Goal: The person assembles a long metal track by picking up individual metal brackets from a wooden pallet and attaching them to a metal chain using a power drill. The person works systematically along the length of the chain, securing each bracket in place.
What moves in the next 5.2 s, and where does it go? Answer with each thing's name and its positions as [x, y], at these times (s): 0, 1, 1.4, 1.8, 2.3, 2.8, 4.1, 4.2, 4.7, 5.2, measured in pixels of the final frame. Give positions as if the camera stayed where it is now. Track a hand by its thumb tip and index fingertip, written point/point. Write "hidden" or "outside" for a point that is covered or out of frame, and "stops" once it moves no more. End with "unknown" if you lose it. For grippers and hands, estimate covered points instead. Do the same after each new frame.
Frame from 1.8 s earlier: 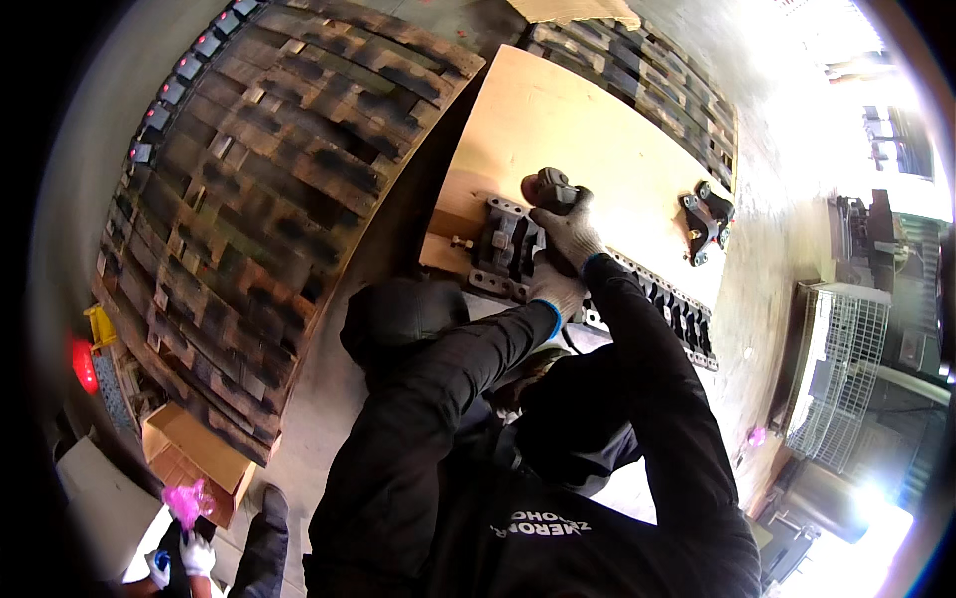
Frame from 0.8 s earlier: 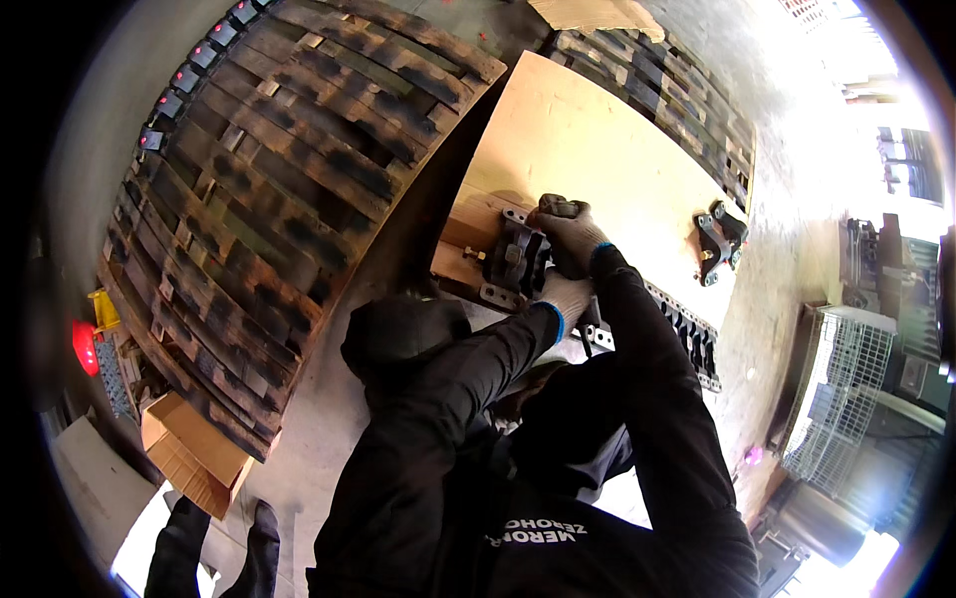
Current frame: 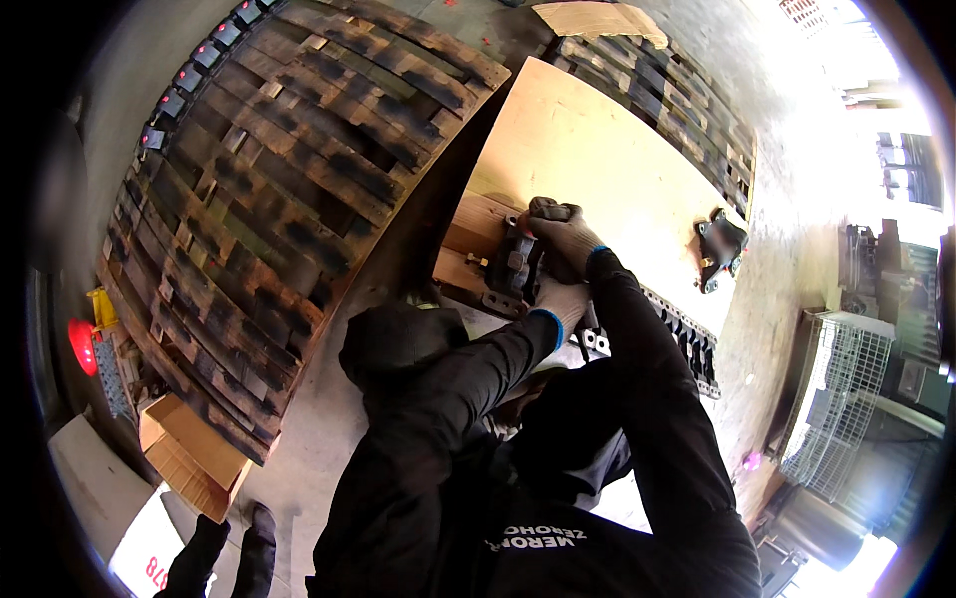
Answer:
dark corded angle grinder: [559, 254] [554, 248] [551, 251] [562, 253] [568, 255] [574, 262] [582, 269] [585, 272] [592, 276] [592, 278]
left hand: [594, 278]/[588, 265] [595, 264]/[582, 260] [596, 270]/[586, 261] [604, 273]/[589, 265] [604, 275]/[597, 266] [614, 282]/[606, 280] [620, 290]/[604, 288] [620, 291]/[604, 289] [629, 299]/[607, 290] [628, 299]/[610, 294]
right hand: [530, 228]/[565, 213] [523, 220]/[560, 207] [526, 219]/[556, 211] [533, 223]/[562, 215] [539, 229]/[574, 219] [548, 233]/[583, 228] [560, 238]/[595, 237] [561, 239]/[593, 239] [574, 241]/[594, 238] [569, 245]/[606, 239]

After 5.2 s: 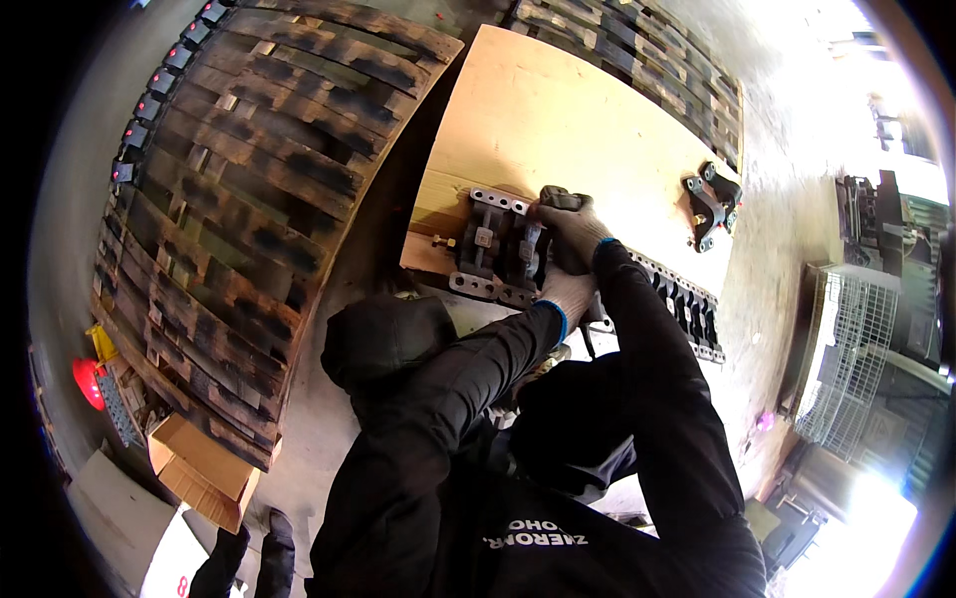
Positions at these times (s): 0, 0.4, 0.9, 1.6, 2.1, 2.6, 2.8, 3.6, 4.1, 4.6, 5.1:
dark corded angle grinder: [566, 247] [567, 245] [573, 247] [577, 249] [592, 257] [586, 255] [583, 252] [599, 261] [605, 264] [597, 261] [618, 269]
left hand: [607, 266]/[589, 261] [603, 261]/[593, 260] [606, 269]/[596, 263] [613, 270]/[597, 268] [626, 280]/[607, 272] [619, 274]/[604, 271] [617, 272]/[602, 266] [637, 284]/[615, 271] [645, 289]/[624, 279] [632, 278]/[613, 267] [654, 291]/[642, 286]
right hand: [536, 215]/[579, 203] [535, 244]/[564, 193] [545, 215]/[585, 205] [547, 215]/[589, 208] [567, 223]/[589, 214] [554, 221]/[591, 213] [552, 222]/[587, 210] [572, 232]/[607, 220] [584, 230]/[620, 225] [572, 226]/[611, 220] [598, 238]/[635, 232]

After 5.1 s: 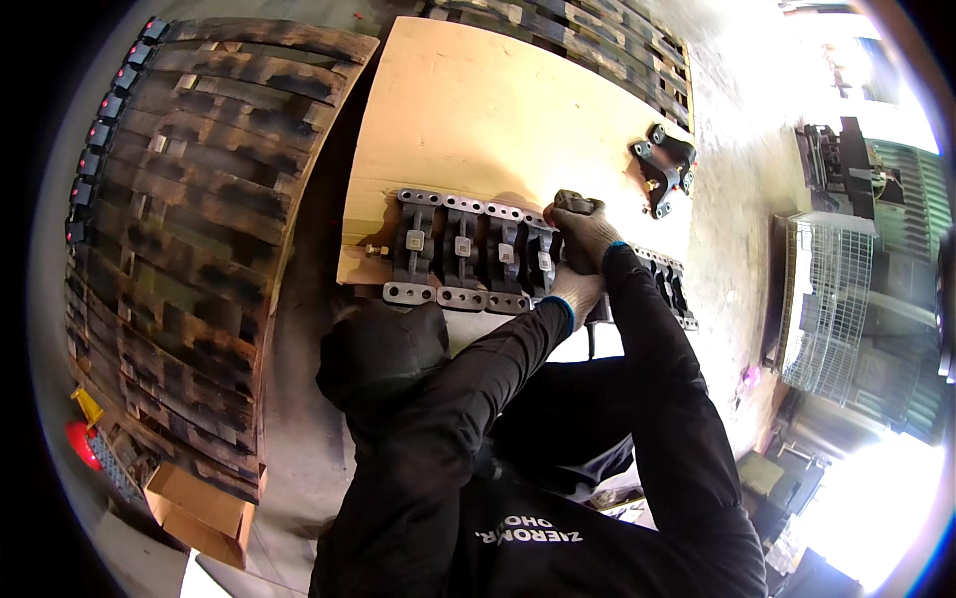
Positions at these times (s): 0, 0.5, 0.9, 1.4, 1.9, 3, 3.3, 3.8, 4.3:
right hand: [551, 220]/[592, 208] [541, 215]/[578, 208] [543, 216]/[580, 206] [560, 229]/[594, 210] [554, 224]/[589, 211] [551, 219]/[588, 208] [545, 218]/[580, 208] [548, 225]/[578, 208] [569, 230]/[603, 216]

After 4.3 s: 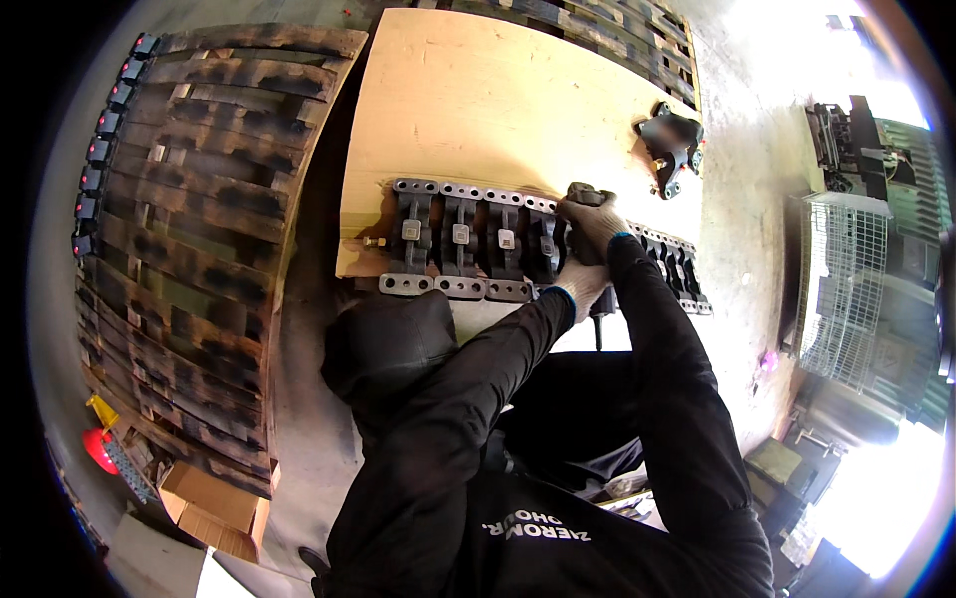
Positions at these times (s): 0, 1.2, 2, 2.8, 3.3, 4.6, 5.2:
dark corded angle grinder: [586, 244] [558, 236] [638, 233] [634, 224] [633, 232] [613, 246] [606, 246]
left hand: [622, 262]/[611, 252] [601, 253]/[574, 248] [647, 303]/[610, 249] [655, 264]/[622, 241] [651, 272]/[617, 240] [648, 272]/[611, 261] [640, 273]/[601, 263]
right hand: [561, 216]/[595, 198] [525, 205]/[567, 188] [617, 198]/[659, 167] [623, 204]/[653, 168] [628, 213]/[649, 180] [590, 217]/[610, 200] [588, 219]/[607, 202]

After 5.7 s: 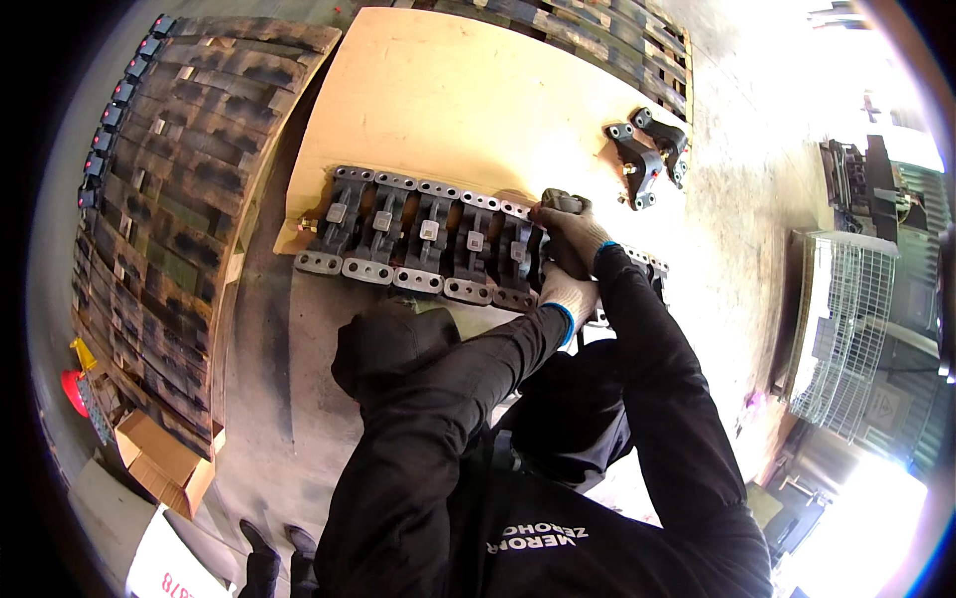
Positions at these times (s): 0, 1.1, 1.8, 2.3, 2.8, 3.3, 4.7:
dark corded angle grinder: [565, 251] [558, 245] [547, 241] [542, 241] [580, 253] [564, 247] [588, 259]
left hand: [603, 278]/[564, 263] [591, 274]/[559, 267] [582, 268]/[566, 260] [573, 269]/[550, 262] [604, 281]/[574, 272] [595, 273]/[570, 265] [610, 290]/[589, 277]
right hand: [537, 214]/[571, 204] [525, 210]/[557, 197] [514, 207]/[548, 191] [509, 207]/[542, 190] [552, 218]/[584, 214] [534, 217]/[567, 203] [566, 221]/[601, 214]

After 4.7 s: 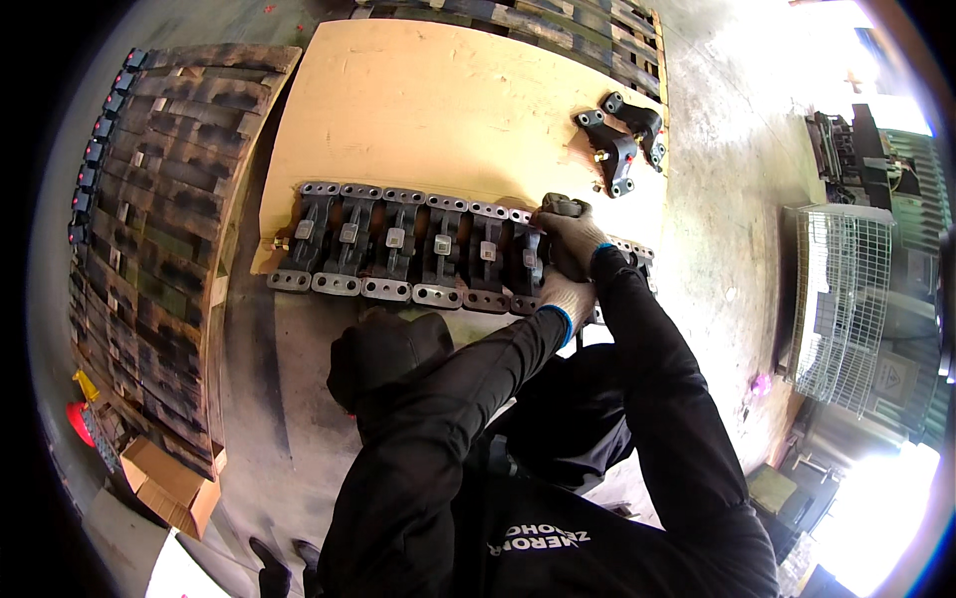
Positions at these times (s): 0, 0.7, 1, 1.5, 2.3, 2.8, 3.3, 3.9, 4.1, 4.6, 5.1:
dark corded angle grinder: [565, 254] [567, 255] [573, 257] [586, 261] [579, 256] [588, 262] [590, 262] [600, 267] [603, 266] [567, 258] [644, 286]
left hand: [590, 284]/[568, 272] [598, 275]/[576, 264] [609, 279]/[577, 269] [614, 287]/[583, 279] [601, 281]/[582, 275] [618, 285]/[592, 275] [615, 289]/[590, 277] [627, 296]/[596, 280] [625, 295]/[599, 281] [606, 283]/[572, 271] [634, 349]/[616, 306]
right hand: [536, 218]/[575, 206] [542, 219]/[575, 208] [548, 223]/[580, 213] [564, 229]/[596, 220] [553, 221]/[585, 212] [566, 227]/[599, 218] [572, 228]/[602, 221] [581, 232]/[613, 228] [581, 229]/[610, 222] [546, 224]/[579, 210] [633, 236]/[645, 234]

